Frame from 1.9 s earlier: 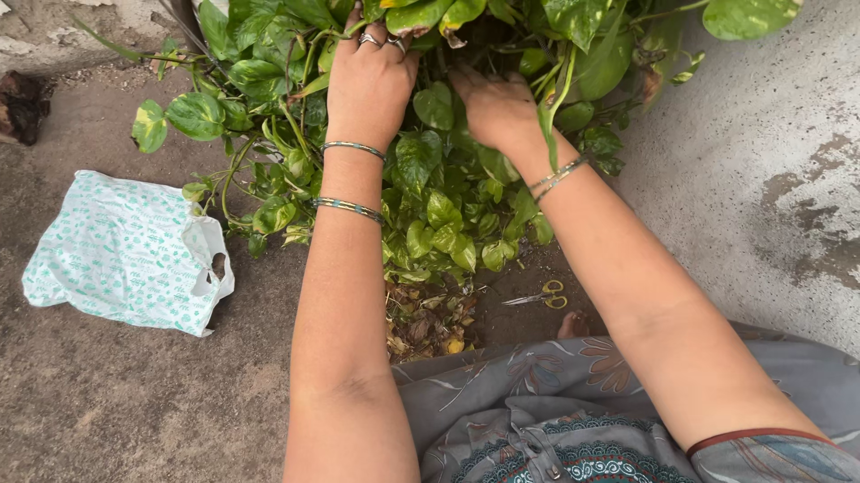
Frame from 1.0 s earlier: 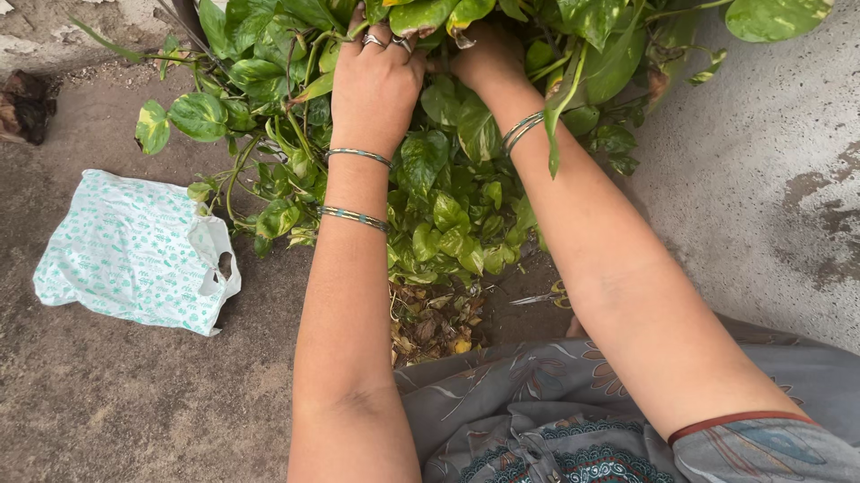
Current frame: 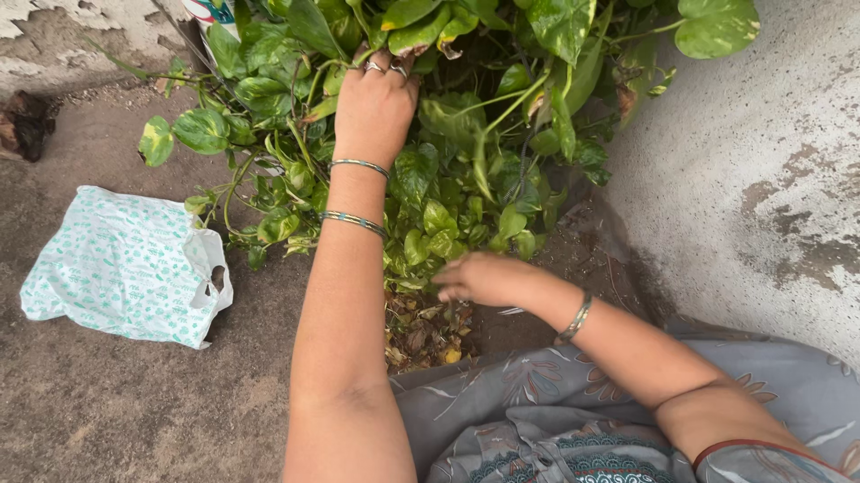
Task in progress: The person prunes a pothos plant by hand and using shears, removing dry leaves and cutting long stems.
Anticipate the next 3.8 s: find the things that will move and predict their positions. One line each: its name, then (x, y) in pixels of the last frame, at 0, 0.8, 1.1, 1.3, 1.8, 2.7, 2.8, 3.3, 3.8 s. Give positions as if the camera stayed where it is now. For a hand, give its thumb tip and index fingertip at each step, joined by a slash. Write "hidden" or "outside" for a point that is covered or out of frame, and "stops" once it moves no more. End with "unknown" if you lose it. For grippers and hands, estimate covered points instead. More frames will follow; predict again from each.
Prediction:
right hand: (436, 285)/(433, 272) (449, 64)/(447, 57) (463, 79)/(459, 72) (469, 87)/(459, 83) (444, 60)/(440, 54) (434, 57)/(439, 49) (436, 54)/(438, 47) (449, 62)/(448, 56) (491, 106)/(486, 107)

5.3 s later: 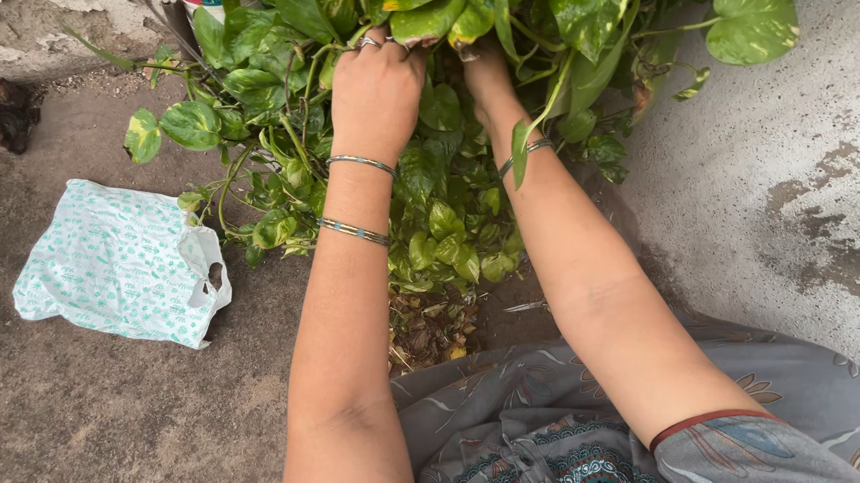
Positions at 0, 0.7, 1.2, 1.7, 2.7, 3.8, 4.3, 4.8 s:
short dry brown stalk: hidden hidden hidden hidden hidden (517, 140) (766, 255) hidden
left hand: (408, 66)/(410, 58) (402, 72)/(407, 63) (401, 72)/(408, 61) (404, 69)/(412, 57) (403, 81)/(413, 60) (406, 87)/(413, 69) (414, 87)/(418, 63) (400, 91)/(412, 59)
right hand: (459, 39)/(457, 30) (461, 48)/(457, 29) (480, 37)/(470, 41) (464, 59)/(461, 42) (473, 22)/(475, 13) (520, 155)/(509, 155) (752, 285)/(703, 304) (483, 338)/(477, 333)

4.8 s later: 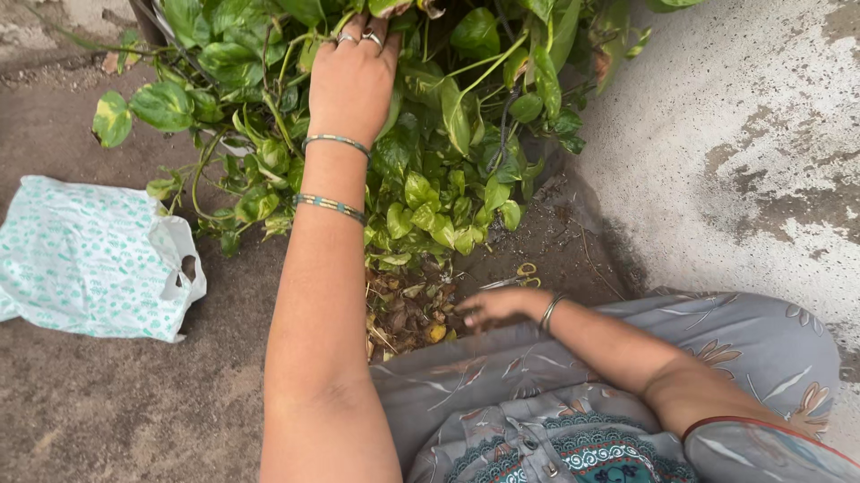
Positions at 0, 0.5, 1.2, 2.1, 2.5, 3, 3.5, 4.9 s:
left hand: (380, 63)/(391, 32) (457, 91)/(460, 92) (459, 94)/(453, 84) (446, 111)/(453, 73) (451, 109)/(453, 81) (449, 115)/(446, 100) (447, 103)/(444, 85) (447, 100)/(449, 87)
right hand: (465, 313)/(459, 310) (479, 278)/(477, 274) (439, 145)/(459, 135) (490, 65)/(493, 52) (473, 54)/(469, 44) (547, 80)/(530, 75) (468, 309)/(464, 302) (547, 167)/(541, 172)

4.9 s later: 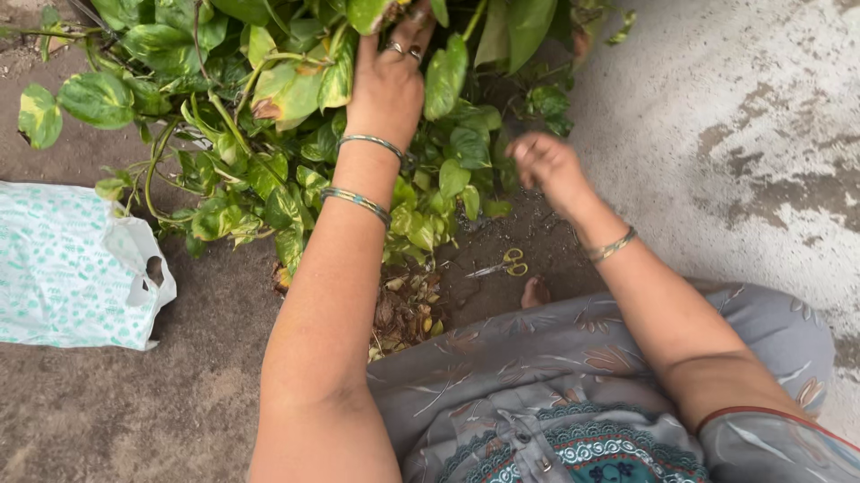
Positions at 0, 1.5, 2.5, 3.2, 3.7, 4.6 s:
left hand: (407, 82)/(409, 66) (409, 84)/(410, 61) (403, 80)/(404, 61) (410, 89)/(410, 68) (415, 81)/(421, 53) (423, 46)/outside
right hand: (519, 149)/(513, 154) (495, 24)/(476, 27) (459, 246)/(452, 234) (478, 28)/(469, 25) (514, 67)/(508, 67) (512, 51)/(514, 58)

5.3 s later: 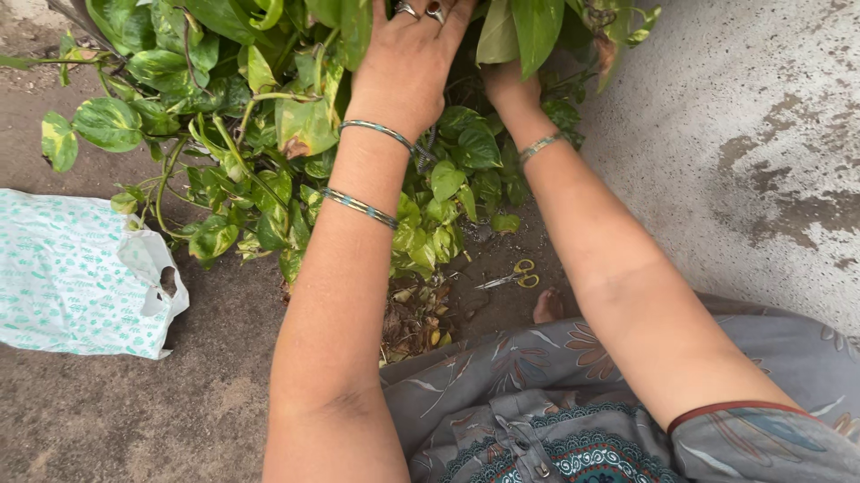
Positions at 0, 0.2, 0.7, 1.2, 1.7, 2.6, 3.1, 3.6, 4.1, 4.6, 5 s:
yellow-handled scissors: (512, 278) (512, 278) (512, 278) (512, 278) (512, 278) (493, 266) (617, 182) (529, 227) (521, 252) (530, 268) (576, 190)
left hand: (424, 63)/outside (425, 66)/outside (432, 65)/outside (446, 90)/(455, 66) (468, 128)/(480, 80) (495, 227)/(507, 201) (537, 234)/(517, 203) (482, 223)/(483, 213) (489, 241)/(483, 234) (480, 231)/(485, 244) (440, 209)/(455, 203)
right hand: (484, 62)/(493, 56) (489, 53)/(497, 26) (503, 58)/(501, 50) (500, 136)/(498, 118) (536, 260)/(525, 243) (513, 268)/(515, 260) (658, 172)/(640, 160) (582, 237)/(576, 208) (523, 287)/(534, 220) (540, 284)/(553, 229) (572, 217)/(568, 202)

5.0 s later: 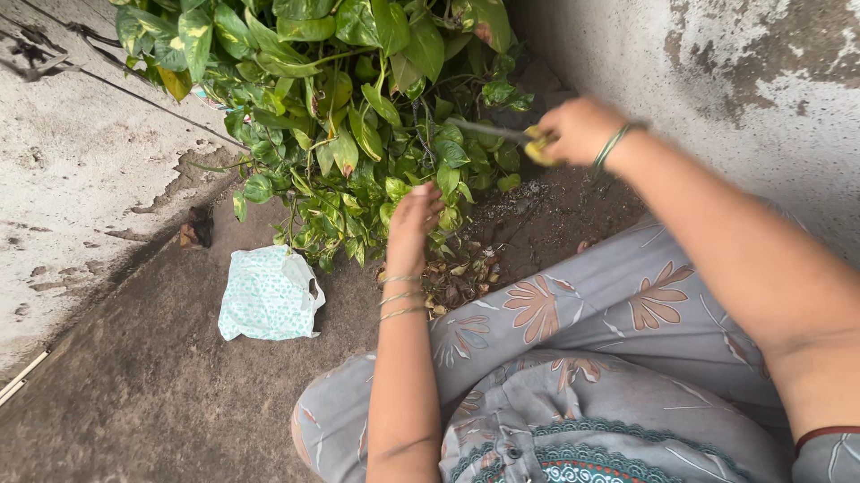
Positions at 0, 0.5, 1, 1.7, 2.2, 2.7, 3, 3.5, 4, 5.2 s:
yellow-handled scissors: (517, 137) (511, 111) (482, 111) (475, 134) (476, 133) (467, 134) (464, 137) (462, 144) (463, 143) (467, 153)
left hand: (406, 188)/(435, 182) (447, 128)/(450, 106) (430, 152)/(423, 145) (434, 149)/(428, 137) (433, 138)/(431, 133) (442, 140)/(438, 140) (444, 142)/(440, 141) (448, 142)/(443, 140) (449, 136)/(447, 134) (450, 144)/(447, 140)
right hand: (535, 160)/(539, 148) (522, 138)/(556, 127) (489, 135)/(519, 116) (475, 150)/(508, 152) (478, 152)/(516, 157) (472, 152)/(505, 155) (469, 156)/(495, 149) (468, 162)/(491, 160) (467, 162)/(492, 168) (472, 175)/(491, 170)

